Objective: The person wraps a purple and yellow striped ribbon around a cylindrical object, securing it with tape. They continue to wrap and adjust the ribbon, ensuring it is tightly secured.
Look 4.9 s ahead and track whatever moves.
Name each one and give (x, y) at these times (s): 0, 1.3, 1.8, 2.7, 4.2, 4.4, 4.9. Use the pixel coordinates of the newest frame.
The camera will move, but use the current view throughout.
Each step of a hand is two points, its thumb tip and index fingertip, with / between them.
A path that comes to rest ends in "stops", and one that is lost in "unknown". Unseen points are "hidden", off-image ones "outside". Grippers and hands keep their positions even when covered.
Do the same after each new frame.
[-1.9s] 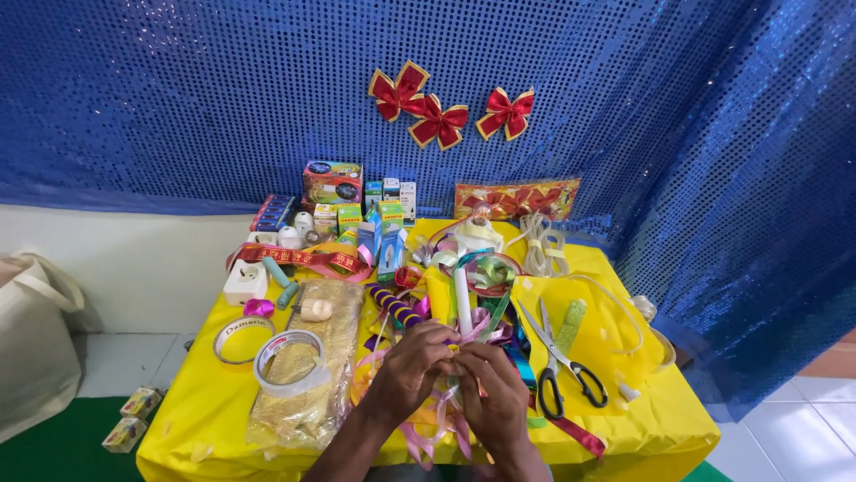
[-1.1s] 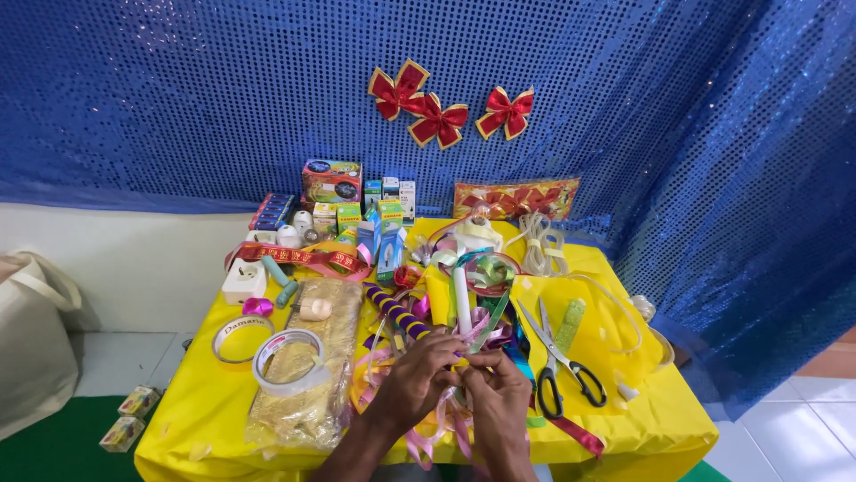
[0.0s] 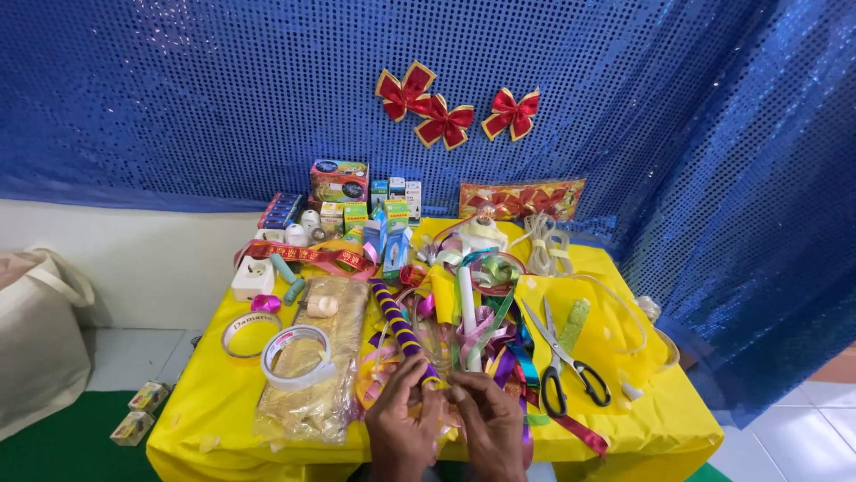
purple and yellow ribbon-wrapped cylinder: (403, 332) (402, 336) (400, 337) (400, 297) (386, 317) stops
left hand: (432, 388)/(423, 361) (430, 398)/(427, 364) (427, 397)/(426, 368) (428, 396)/(425, 376) (412, 379)/(414, 356) (412, 373)/(410, 346) (412, 375)/(412, 346)
right hand: (454, 392)/(449, 377) (434, 404)/(427, 390) (437, 401)/(431, 391) (374, 352)/(365, 345) (452, 360)/(447, 349) (445, 369)/(445, 346) (428, 377)/(442, 342)

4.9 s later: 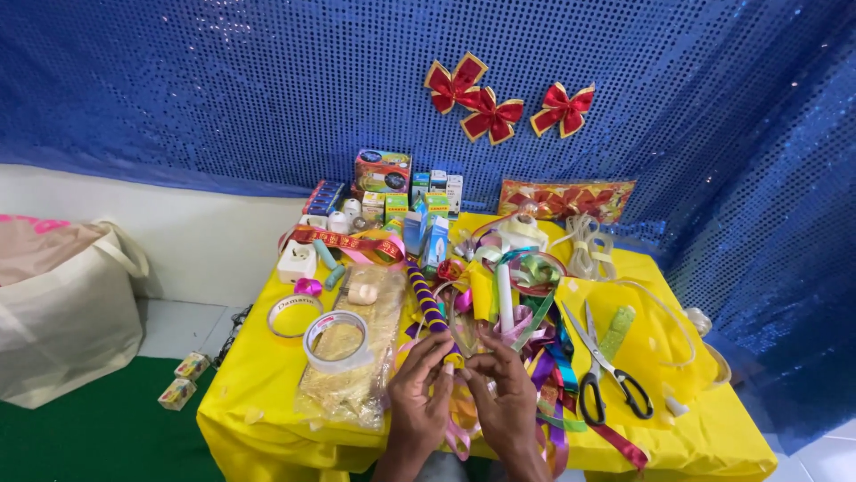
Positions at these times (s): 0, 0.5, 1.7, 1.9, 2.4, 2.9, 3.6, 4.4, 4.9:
piece of clear tape: (464, 337) (465, 339) (459, 346) (456, 356) hidden hidden hidden hidden hidden
right hand: (464, 372)/(480, 338) (462, 373)/(479, 345) (465, 374)/(467, 354) (467, 375)/(463, 361) (464, 369)/(459, 356) (461, 370)/(456, 360) (458, 372)/(458, 361) (460, 377)/(465, 358) (456, 381)/(446, 365)

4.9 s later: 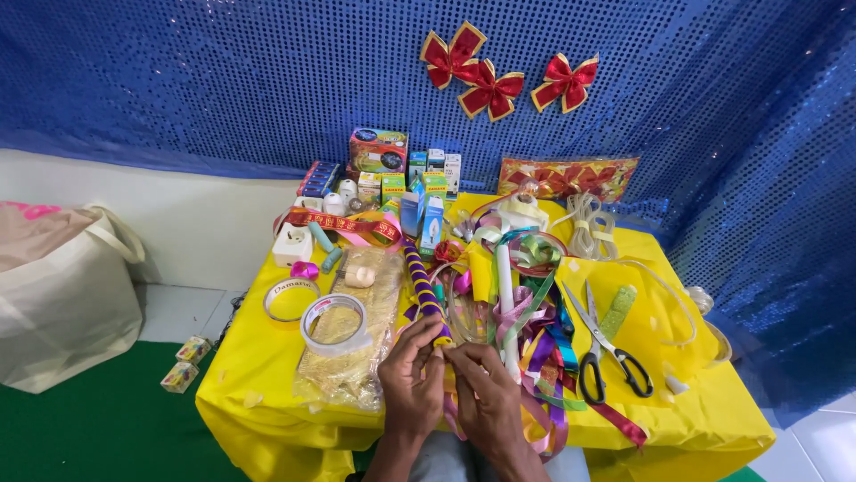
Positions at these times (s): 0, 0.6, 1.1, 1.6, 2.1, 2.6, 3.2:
left hand: (436, 353)/(441, 323) (439, 348)/(454, 324) (443, 317)/(459, 323) (479, 319)/(479, 324) (480, 316)/(482, 308) (487, 327)/(481, 314) (488, 330)/(480, 309)
right hand: (455, 364)/(445, 349) (462, 366)/(452, 351) (453, 357)/(456, 346) (488, 345)/(489, 346) (505, 356)/(517, 343) (511, 350)/(513, 343) (527, 352)/(526, 339)

